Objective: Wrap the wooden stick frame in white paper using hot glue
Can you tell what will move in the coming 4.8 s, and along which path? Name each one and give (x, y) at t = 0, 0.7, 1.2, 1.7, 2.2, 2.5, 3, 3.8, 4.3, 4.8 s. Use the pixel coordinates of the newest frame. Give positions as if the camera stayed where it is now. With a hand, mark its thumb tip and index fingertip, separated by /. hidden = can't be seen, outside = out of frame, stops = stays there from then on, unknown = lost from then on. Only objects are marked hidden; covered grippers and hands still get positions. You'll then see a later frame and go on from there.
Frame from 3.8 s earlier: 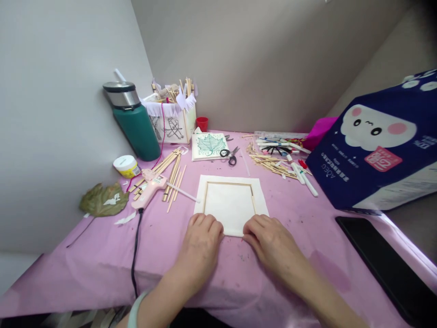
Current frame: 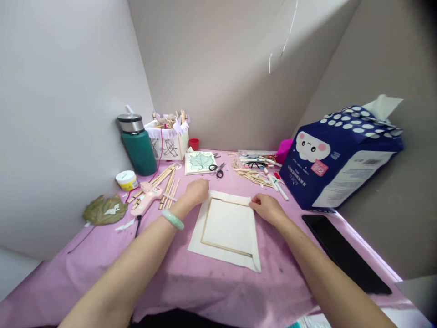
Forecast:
white paper with wooden stick frame: (228, 225) (220, 213) stops
pink hot glue gun: (149, 197) (149, 197) (149, 197) (149, 197) (148, 195) (141, 186) (202, 225) (232, 234) (230, 234) (221, 236)
left hand: (203, 191)/(206, 190) (199, 227)/(205, 226) (197, 246)/(201, 241) (181, 233)/(186, 230) (148, 205)/(142, 198) (138, 198)/(132, 184) (211, 245)/(209, 240) (244, 250)/(229, 260) (240, 252)/(229, 262) (231, 254)/(222, 261)
right hand: (253, 204)/(252, 205) (248, 216)/(246, 219) (253, 245)/(249, 242) (250, 245)/(248, 242) (252, 244)/(248, 244) (252, 244)/(249, 240) (264, 237)/(261, 243) stops

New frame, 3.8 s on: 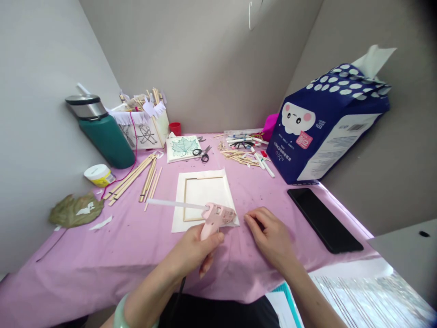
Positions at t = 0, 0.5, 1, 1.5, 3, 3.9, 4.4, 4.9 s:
pink hot glue gun: (216, 218) (215, 218) (206, 221) (191, 223) (155, 236) (159, 224) (122, 189) (119, 194)
left hand: (227, 233)/(213, 244) (224, 235)/(214, 246) (215, 238)/(207, 246) (202, 239)/(191, 251) (166, 250)/(155, 267) (161, 239)/(161, 233) (111, 207)/(108, 191) (130, 205)/(127, 197)
right hand: (250, 216)/(246, 223) (250, 217)/(246, 222) (249, 217)/(246, 222) (248, 218)/(246, 222) (246, 218)/(246, 222) (246, 218)/(246, 222) (246, 219)/(245, 222) (242, 228)/(238, 227)

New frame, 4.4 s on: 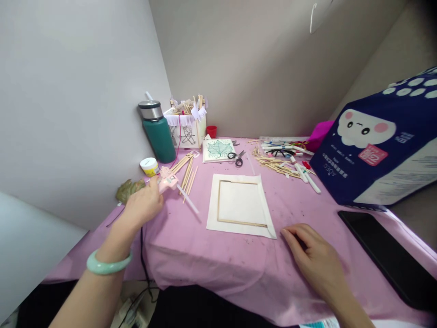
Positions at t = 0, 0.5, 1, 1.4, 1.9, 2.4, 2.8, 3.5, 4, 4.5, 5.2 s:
pink hot glue gun: (167, 180) (166, 184) (160, 189) stops
left hand: (159, 194)/(157, 180) (176, 195)/(174, 188) (229, 229)/(231, 222) (230, 228)/(231, 224) (230, 226)/(230, 227) (233, 220)/(230, 225) (231, 215)/(229, 222) (227, 210)/(227, 210) (253, 253)/(247, 227) (249, 241)/(241, 220) (272, 244)/(267, 226)
right hand: (286, 232)/(284, 235) (282, 242)/(276, 239) (276, 238)/(271, 235) (277, 236)/(273, 237) (276, 232)/(276, 240) (276, 221)/(274, 225) (276, 219)/(272, 219) (257, 237)/(247, 224) (257, 237)/(247, 224) (252, 232)/(245, 224) (273, 220)/(274, 221)

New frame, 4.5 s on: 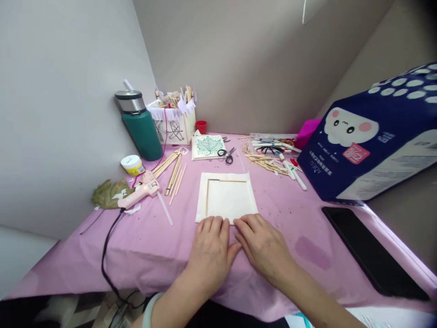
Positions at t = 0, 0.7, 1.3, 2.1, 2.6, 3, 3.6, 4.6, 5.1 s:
left hand: (238, 241)/(230, 220) (260, 243)/(256, 225) (246, 241)/(248, 223) (226, 234)/(227, 217) (224, 232)/(225, 225) (224, 228)/(222, 227) (227, 210)/(221, 191) (255, 244)/(250, 213) (237, 238)/(228, 206)
right hand: (241, 232)/(234, 225) (262, 219)/(263, 220) (255, 214)/(260, 221) (245, 224)/(244, 223) (245, 222)/(245, 227) (243, 223)/(244, 226) (242, 202)/(249, 185) (243, 204)/(247, 186) (233, 223)/(236, 196)

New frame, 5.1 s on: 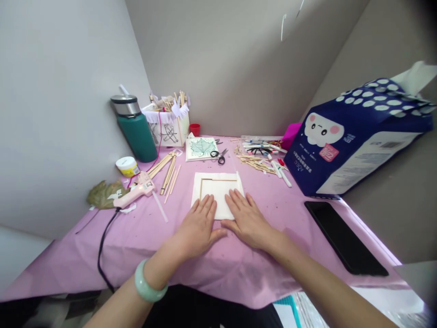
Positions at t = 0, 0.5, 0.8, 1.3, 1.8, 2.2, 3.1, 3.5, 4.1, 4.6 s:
black-handled scissors: (221, 156) (221, 156) (221, 154) (250, 201) (285, 240) (281, 233) (264, 226) (264, 226) (267, 207) (269, 206)
left hand: (228, 231)/(219, 203) (217, 161)/(214, 159) (219, 158)/(216, 155) (250, 213)/(248, 214) (239, 209)/(246, 210) (247, 214)/(250, 217) (247, 212)/(248, 215) (247, 211)/(248, 214) (238, 224)/(248, 218) (241, 224)/(247, 224)
right hand: (224, 218)/(227, 193) (247, 177)/(242, 176) (255, 176)/(248, 180) (249, 206)/(241, 196) (304, 254)/(285, 235) (297, 248)/(282, 234) (274, 236)/(264, 226) (277, 233)/(264, 227) (275, 216)/(270, 202) (273, 216)/(267, 211)

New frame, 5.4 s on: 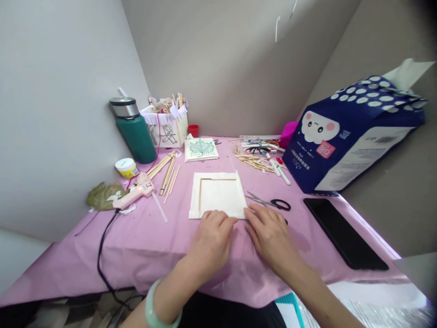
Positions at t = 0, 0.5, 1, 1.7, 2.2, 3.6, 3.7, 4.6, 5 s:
white paper with wooden stick frame: (218, 195) (218, 193) (218, 195) (219, 195) (220, 196) (219, 208) (219, 208) (216, 198) (214, 198)
left hand: (229, 225)/(238, 222) (214, 223)/(221, 223) (183, 189)/(190, 186) unknown
right hand: (248, 223)/(243, 214) (227, 223)/(226, 215) (245, 205)/(243, 202) (251, 210)/(252, 214) (258, 201)/(257, 204) (217, 208)/(221, 189) (218, 206)/(221, 189) (223, 194)/(224, 178) (223, 221)/(222, 194)

